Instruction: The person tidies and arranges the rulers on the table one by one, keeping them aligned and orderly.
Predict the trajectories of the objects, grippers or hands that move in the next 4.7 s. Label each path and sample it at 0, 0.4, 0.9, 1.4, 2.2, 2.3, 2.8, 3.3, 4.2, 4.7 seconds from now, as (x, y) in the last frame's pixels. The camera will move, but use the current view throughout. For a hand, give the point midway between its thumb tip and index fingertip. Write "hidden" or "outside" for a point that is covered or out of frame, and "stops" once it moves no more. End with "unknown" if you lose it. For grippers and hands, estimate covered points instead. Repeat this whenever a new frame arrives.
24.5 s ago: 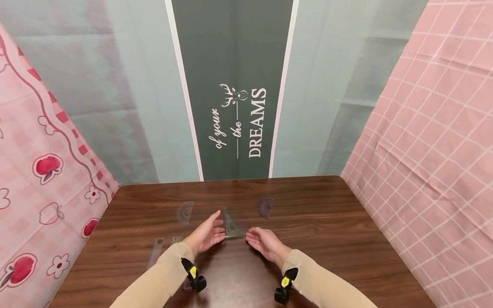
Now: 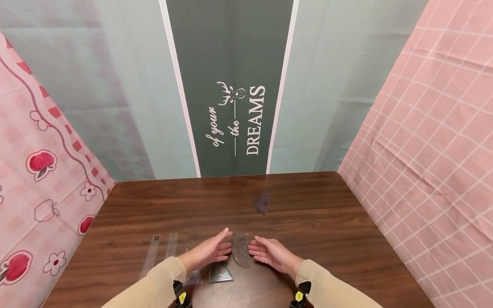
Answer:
clear gray protractor: (240, 250) (242, 252) (241, 255) (242, 255) (243, 258) stops
left hand: (234, 235) (235, 238) (236, 241) stops
right hand: (258, 244) (259, 246) (258, 248) (259, 249) (258, 252) (258, 253) (258, 256) (261, 253) (282, 220) (284, 209)

